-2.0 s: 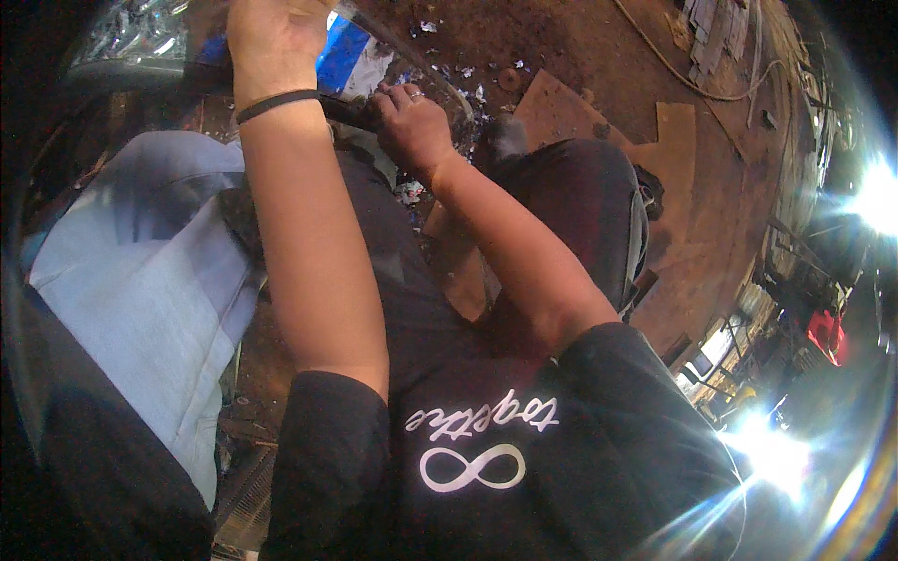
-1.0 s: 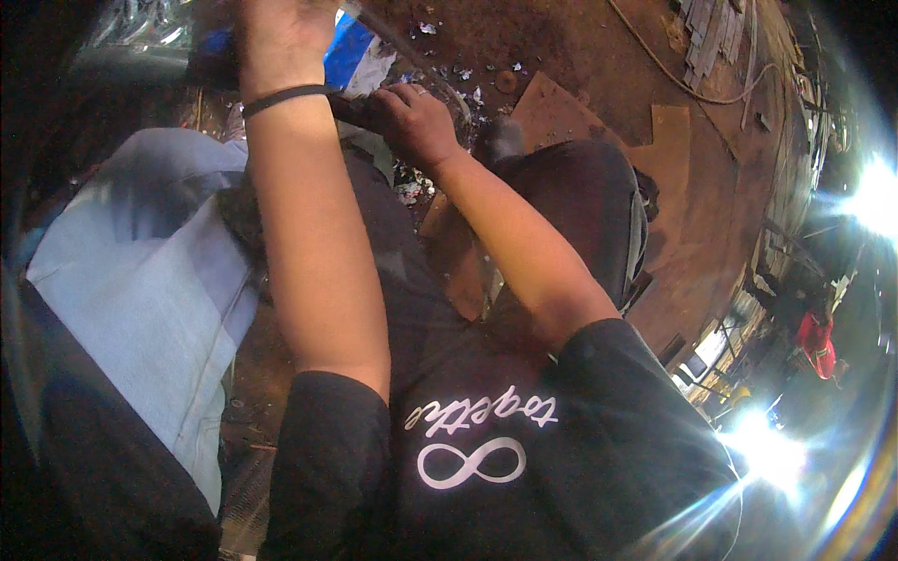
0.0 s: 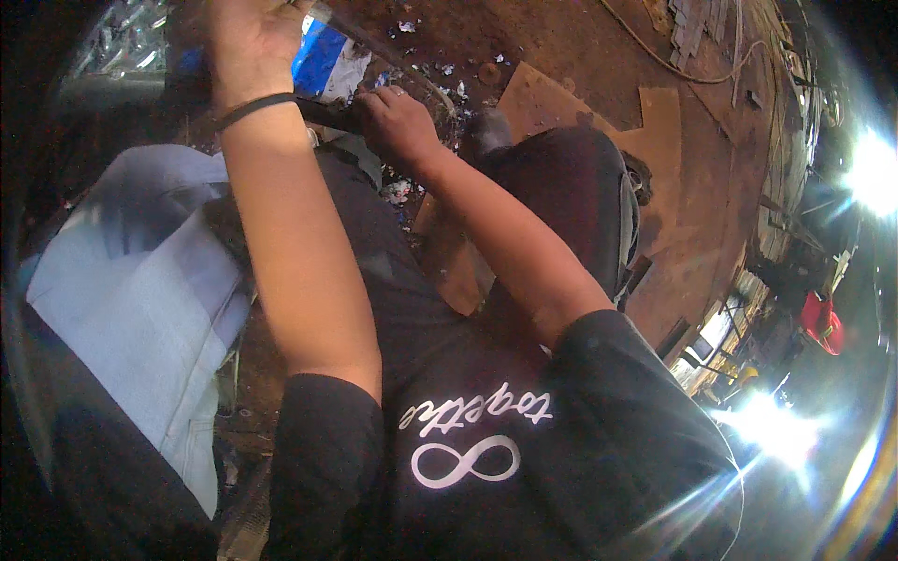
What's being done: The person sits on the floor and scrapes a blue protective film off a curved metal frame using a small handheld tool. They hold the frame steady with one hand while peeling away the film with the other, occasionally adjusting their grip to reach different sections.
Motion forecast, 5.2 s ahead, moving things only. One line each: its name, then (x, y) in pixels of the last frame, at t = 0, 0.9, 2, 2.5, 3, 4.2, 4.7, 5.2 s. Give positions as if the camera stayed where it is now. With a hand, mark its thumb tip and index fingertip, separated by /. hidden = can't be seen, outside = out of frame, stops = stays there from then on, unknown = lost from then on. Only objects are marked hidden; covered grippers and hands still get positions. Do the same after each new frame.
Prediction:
right hand: (364, 118)/(363, 102) (355, 109)/(356, 100) (362, 94)/(366, 85) (358, 107)/(358, 93) (358, 100)/(360, 92) (358, 101)/(362, 96) (362, 88)/(368, 84) (365, 98)/(370, 102)

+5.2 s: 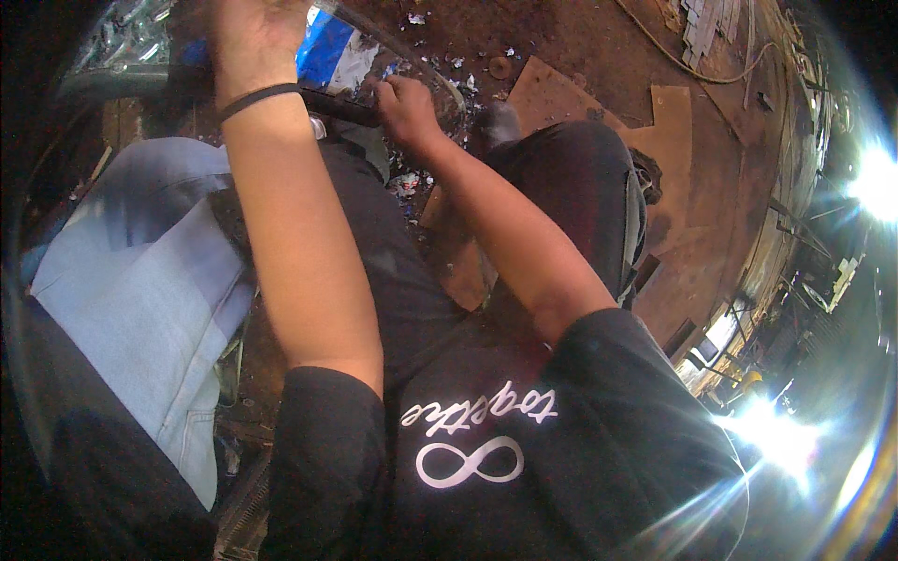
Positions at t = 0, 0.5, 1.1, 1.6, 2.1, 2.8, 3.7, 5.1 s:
right hand: (372, 90)/(378, 94) (352, 101)/(366, 90) (355, 98)/(360, 94) (360, 100)/(364, 87) (362, 102)/(363, 93) (372, 95)/(369, 88) (369, 98)/(369, 94) (372, 91)/(377, 87)

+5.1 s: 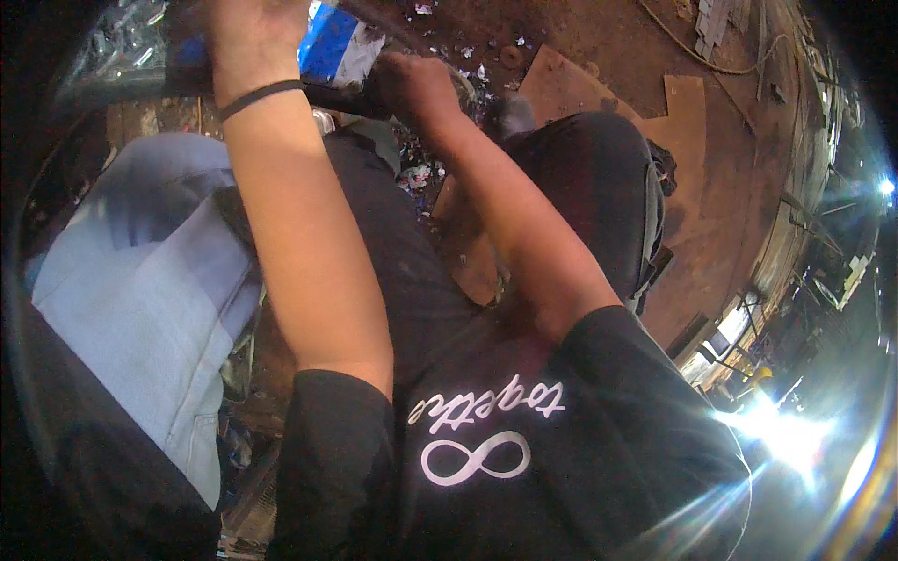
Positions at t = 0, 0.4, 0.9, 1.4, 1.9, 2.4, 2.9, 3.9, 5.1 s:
curved metal tread-plate frame with blue film: (201, 42) (202, 41) (208, 44) (210, 38) (202, 34) (196, 22) (192, 19) (191, 27) (156, 40)
left hand: outside outside outside outside outside outside outside outside (357, 38)/(316, 17)
right hand: (381, 81)/(386, 77) (398, 54)/(399, 54) (375, 52)/(387, 39) (373, 53)/(385, 41) (368, 59)/(379, 49) (357, 59)/(368, 52) (352, 61)/(366, 52) (378, 47)/(416, 21) outside

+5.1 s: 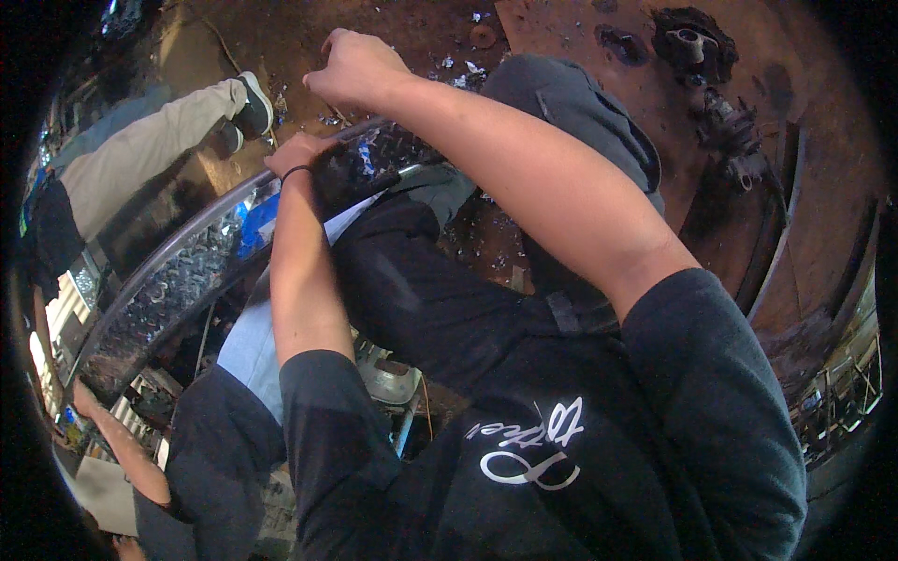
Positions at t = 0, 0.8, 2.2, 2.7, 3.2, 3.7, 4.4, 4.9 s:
right hand: (315, 79)/(335, 61) (308, 50)/(322, 52) (412, 110)/(401, 102) (414, 131)/(407, 115) (373, 160)/(368, 124) (357, 153)/(363, 143) (348, 144)/(369, 137) (357, 138)/(372, 138)

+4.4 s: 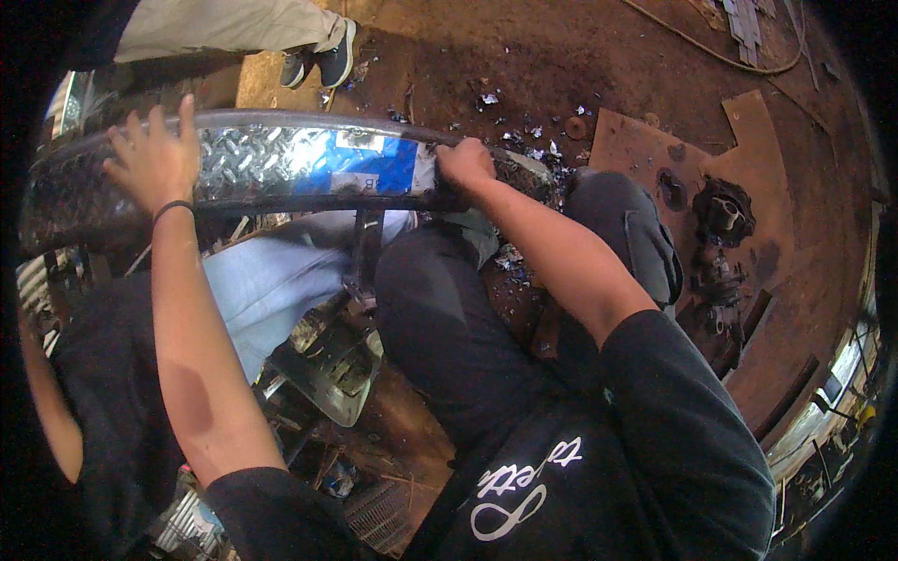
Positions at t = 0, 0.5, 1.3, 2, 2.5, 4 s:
right hand: (439, 149)/(455, 156) (452, 150)/(460, 158) (444, 148)/(460, 156) (454, 156)/(459, 150) (449, 166)/(460, 152) (451, 165)/(461, 162)

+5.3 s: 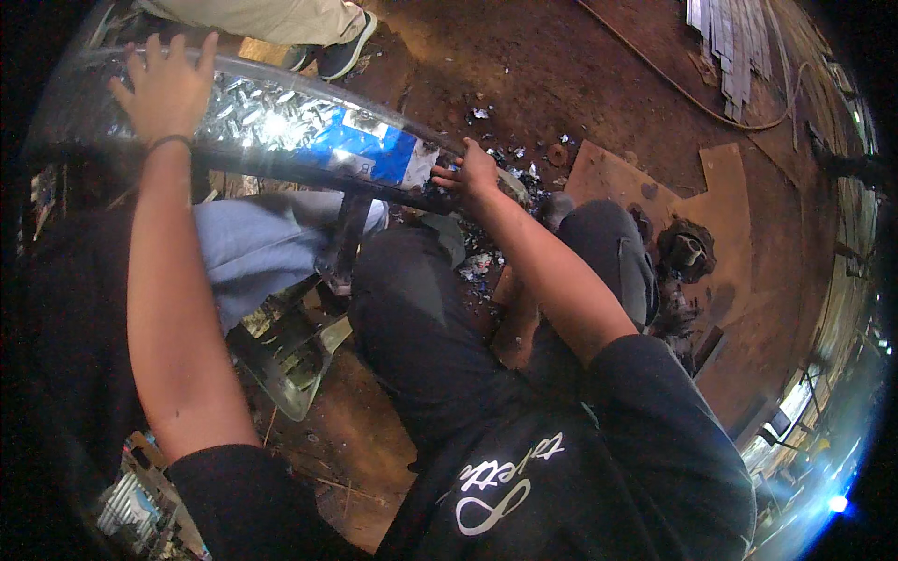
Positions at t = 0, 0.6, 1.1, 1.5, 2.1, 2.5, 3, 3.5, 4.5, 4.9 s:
right hand: (465, 135)/(460, 148) (478, 131)/(463, 150) (472, 118)/(456, 141) (476, 119)/(464, 141) (483, 116)/(469, 140) (480, 120)/(464, 146) (486, 122)/(473, 147) (480, 111)/(464, 140) (482, 113)/(462, 139) (488, 121)/(475, 142)

